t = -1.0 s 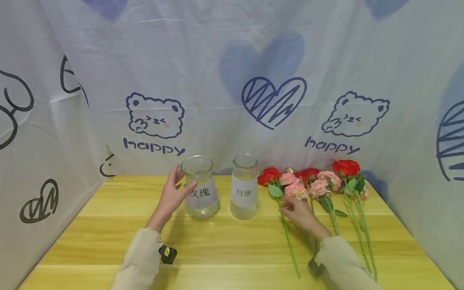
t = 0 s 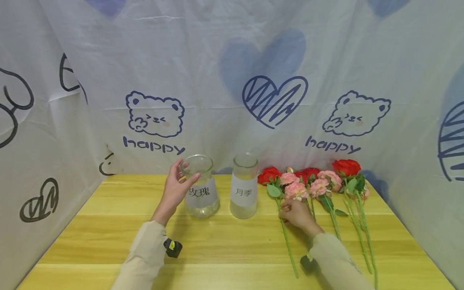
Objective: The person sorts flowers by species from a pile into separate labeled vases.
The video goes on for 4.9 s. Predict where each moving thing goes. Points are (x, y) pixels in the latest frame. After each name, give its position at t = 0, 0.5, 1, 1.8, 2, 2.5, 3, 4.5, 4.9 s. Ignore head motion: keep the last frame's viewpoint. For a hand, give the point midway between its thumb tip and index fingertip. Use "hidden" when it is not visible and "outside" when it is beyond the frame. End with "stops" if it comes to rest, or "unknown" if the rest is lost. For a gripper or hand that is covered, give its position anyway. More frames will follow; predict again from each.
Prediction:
large red rose with leaves: (278, 202) (280, 195) (288, 188) (303, 168) (301, 160) (295, 140) (280, 133) (239, 121) (212, 124)
right hand: (276, 207) (277, 202) (280, 194) (288, 173) (287, 163) (278, 145) (267, 135) (228, 130) (208, 136)

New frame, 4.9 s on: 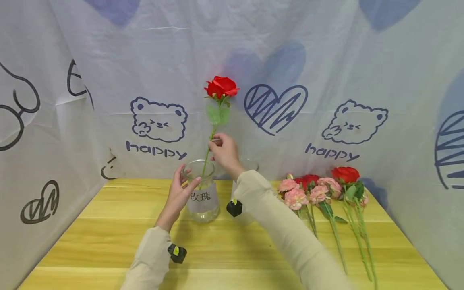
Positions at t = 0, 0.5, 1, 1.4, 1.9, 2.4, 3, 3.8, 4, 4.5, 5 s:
large red rose with leaves: (215, 129) (194, 150) (201, 152) stops
right hand: (210, 141) (202, 148) (211, 145) (226, 139) (249, 145) (274, 161) (299, 188) (305, 211) (307, 214) stops

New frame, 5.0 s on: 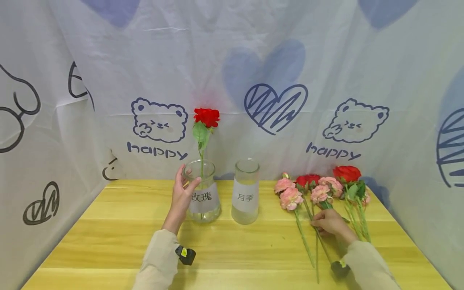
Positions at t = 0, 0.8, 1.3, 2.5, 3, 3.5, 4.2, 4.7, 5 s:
small red rose: (309, 211) (318, 197) (321, 180) (315, 171) (310, 165) (301, 154) (271, 140) (257, 132) (250, 131)
right hand: (307, 217) (313, 201) (308, 187) (302, 176) (299, 167) (290, 154) (264, 142) (246, 137) (239, 137)

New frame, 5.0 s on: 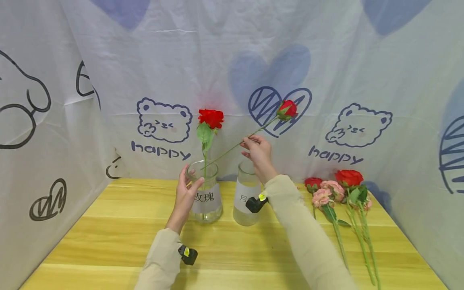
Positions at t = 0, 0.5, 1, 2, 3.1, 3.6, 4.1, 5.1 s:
small red rose: (254, 133) (233, 131) (221, 128) (217, 160) stops
right hand: (242, 138) (223, 141) (214, 144) (235, 154) (300, 178) (310, 197) (313, 207) (309, 216)

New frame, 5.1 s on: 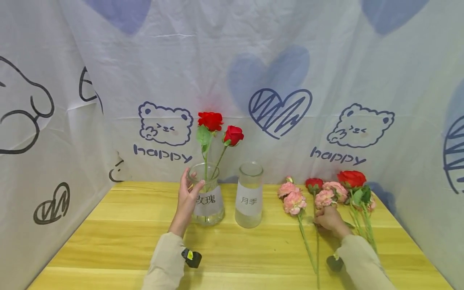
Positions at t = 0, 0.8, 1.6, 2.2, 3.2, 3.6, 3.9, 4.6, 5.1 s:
small red rose: (315, 214) (317, 204) (320, 189) (328, 182) (307, 157) (300, 151) (290, 148) (274, 141) (257, 133)
right hand: (311, 217) (308, 204) (310, 188) (313, 183) (293, 158) (283, 153) (276, 149) (257, 147) (241, 144)

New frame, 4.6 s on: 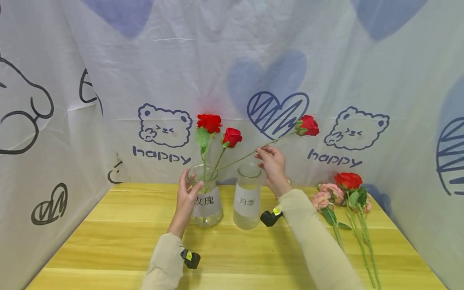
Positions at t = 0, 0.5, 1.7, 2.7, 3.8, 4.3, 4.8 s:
small red rose: (272, 143) (256, 135) (207, 149) (215, 150) stops
right hand: (255, 148) (240, 146) (208, 150) (237, 157) (311, 187) (339, 208) (348, 215)

